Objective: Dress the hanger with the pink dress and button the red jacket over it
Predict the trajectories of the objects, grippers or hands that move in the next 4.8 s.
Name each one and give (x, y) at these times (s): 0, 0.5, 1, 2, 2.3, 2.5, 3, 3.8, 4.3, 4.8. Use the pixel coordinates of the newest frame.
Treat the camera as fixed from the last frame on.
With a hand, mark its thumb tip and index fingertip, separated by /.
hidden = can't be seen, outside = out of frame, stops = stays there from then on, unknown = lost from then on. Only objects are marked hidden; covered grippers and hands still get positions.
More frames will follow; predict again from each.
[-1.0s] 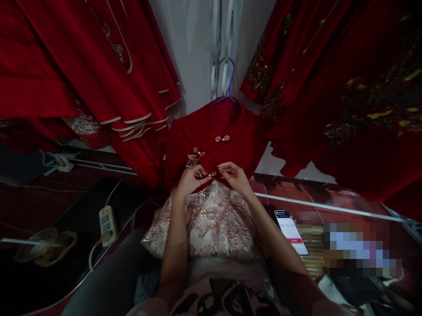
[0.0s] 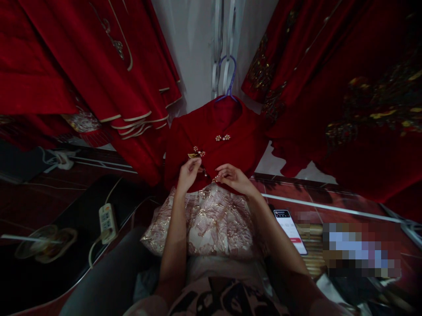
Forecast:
red jacket with flower buttons: (216, 147) (216, 146) (218, 147) (223, 152) (227, 131) (226, 127) (230, 135) (236, 149) stops
pink brocade dress: (208, 219) (208, 219) (208, 219) (208, 219) (208, 219) (208, 219) (208, 219) (227, 204) (228, 210) (221, 206)
left hand: (203, 163)/(202, 160) (199, 155)/(201, 154) (211, 148)/(212, 154) (221, 132)/(220, 122) (188, 126)/(186, 112) (171, 115)/(171, 105) (179, 144)/(180, 141) (182, 121)/(180, 122) (221, 143)/(219, 146) (228, 150)/(228, 152)
right hand: (218, 178)/(217, 171) (221, 183)/(219, 173) (228, 186)/(224, 176) (231, 141)/(228, 139) (230, 131)/(244, 127) (259, 120)/(262, 119) (267, 117)/(268, 128) (282, 124)/(282, 128) (263, 132)/(261, 134) (293, 137)/(292, 138)

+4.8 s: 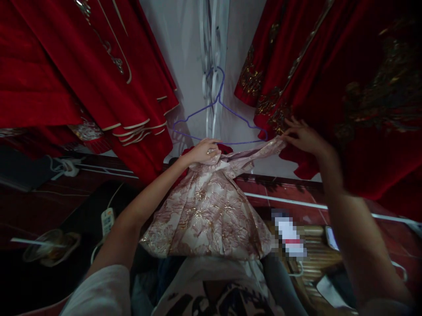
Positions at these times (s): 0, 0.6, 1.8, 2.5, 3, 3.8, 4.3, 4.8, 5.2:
red jacket with flower buttons: (224, 149) (224, 149) (224, 149) (224, 149) (173, 161) (186, 154) (187, 149) (203, 136) (218, 140)
pink brocade dress: (208, 205) (214, 205) (204, 202) (199, 202) (201, 201) (204, 200) (198, 206) stops
left hand: (219, 152)/(220, 154) (227, 152)/(227, 156) (173, 137)/(173, 138) (176, 128)/(178, 127) (178, 139)/(177, 140) (201, 114)/(197, 114) (195, 121)/(192, 124) (190, 117)/(189, 120) (196, 122)/(194, 122)
right hand: (281, 138)/(280, 139) (263, 116)/(259, 114) (254, 118)/(255, 116) (252, 120)/(254, 120) (252, 120)/(253, 120) (244, 119)/(249, 125) (219, 144)/(221, 145) (233, 125)/(232, 118) (281, 132)/(277, 122)

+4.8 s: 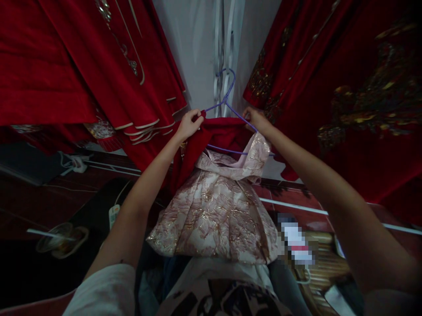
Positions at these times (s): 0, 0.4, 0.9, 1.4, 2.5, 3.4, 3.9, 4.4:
red jacket with flower buttons: (214, 137) (229, 141) (227, 137) (220, 153) stops
left hand: (202, 118)/(200, 121) (207, 123)/(205, 123) (206, 133)/(204, 132) (214, 142)/(216, 143) (214, 153)/(212, 147) (218, 150)/(216, 147) (220, 149)/(220, 148) (222, 151)/(223, 152)
right hand: (243, 127)/(243, 120) (294, 135)/(290, 125) (252, 137)/(261, 137) (221, 142)/(225, 143) (229, 148)/(228, 144) (223, 148)/(224, 144) stops

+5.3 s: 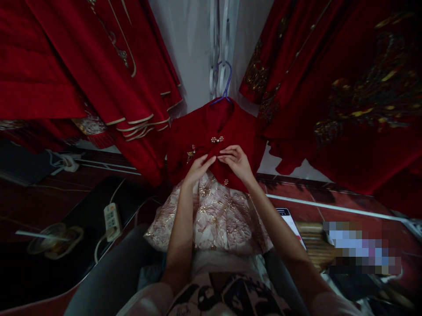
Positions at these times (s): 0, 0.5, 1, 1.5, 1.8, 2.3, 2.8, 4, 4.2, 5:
left hand: (214, 157)/(218, 157) (198, 156)/(200, 159) (198, 155)/(192, 151) (197, 153)/(195, 149) (197, 152)/(195, 149) (197, 152)/(196, 150) (195, 167)/(192, 161) (204, 174)/(204, 167) stops
right hand: (223, 157)/(227, 151) (199, 163)/(204, 156) (200, 154)/(200, 151) (199, 150)/(198, 147) (200, 149)/(198, 147) (200, 148)/(199, 146) (214, 169)/(213, 168) (205, 171)/(201, 167) (210, 168)/(206, 164) (209, 169)/(205, 165)

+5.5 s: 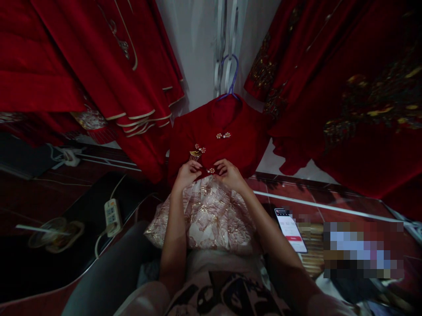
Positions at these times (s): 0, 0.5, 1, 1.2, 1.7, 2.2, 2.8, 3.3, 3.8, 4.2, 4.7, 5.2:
red jacket with flower buttons: (219, 142) (219, 141) (219, 141) (219, 141) (219, 142) (219, 143) (223, 145) (224, 147) (227, 123) (231, 136) (189, 151) (189, 151)
pink brocade dress: (208, 212) (208, 212) (208, 212) (208, 212) (208, 212) (208, 212) (208, 212) (208, 212) (208, 212) (208, 212) (224, 196) (219, 199)
left hand: (201, 172)/(201, 167) (210, 173)/(208, 172) (210, 173)/(207, 172) (207, 165)/(205, 163) (201, 151)/(203, 150) (211, 144)/(212, 149) (226, 138)/(228, 136) (200, 127)/(198, 109) (177, 115)/(177, 110) unknown
right hand: (215, 175)/(215, 166) (217, 171)/(215, 167) (213, 173)/(213, 170) (215, 174)/(214, 171) (221, 177)/(219, 174) (224, 181)/(222, 178) (236, 183)/(232, 180) (222, 124)/(226, 119) (268, 115)/(269, 116) (267, 114)/(269, 130) (272, 121)/(270, 122) (272, 145)/(271, 147)

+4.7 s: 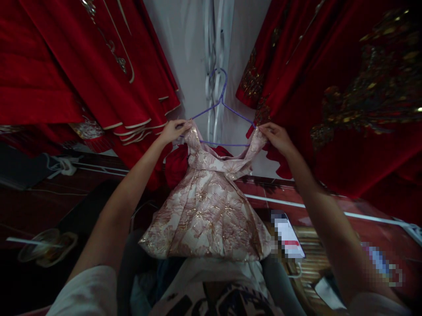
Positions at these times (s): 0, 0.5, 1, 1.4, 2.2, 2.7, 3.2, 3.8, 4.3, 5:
red jacket with flower buttons: (177, 165) (177, 165) (177, 165) (177, 165) (177, 165) (177, 165) (177, 165) (176, 170) (166, 162) (186, 153)
left hand: (190, 125)/(191, 123) (176, 151)/(175, 152) (219, 154)/(219, 156) (218, 154)/(217, 156) (226, 155)/(224, 158) (177, 137)/(178, 140) (174, 134)/(177, 136) (185, 155)/(183, 148) (177, 130)/(177, 133) (202, 114)/(200, 118)
right hand: (260, 128)/(258, 129) (262, 150)/(262, 152) (264, 131)/(263, 132) (281, 139)/(281, 139) (266, 119)/(263, 119) (259, 120)/(259, 120) (257, 121)/(257, 120) (256, 122)/(256, 122) (255, 121)/(254, 122) (254, 118)/(257, 127)

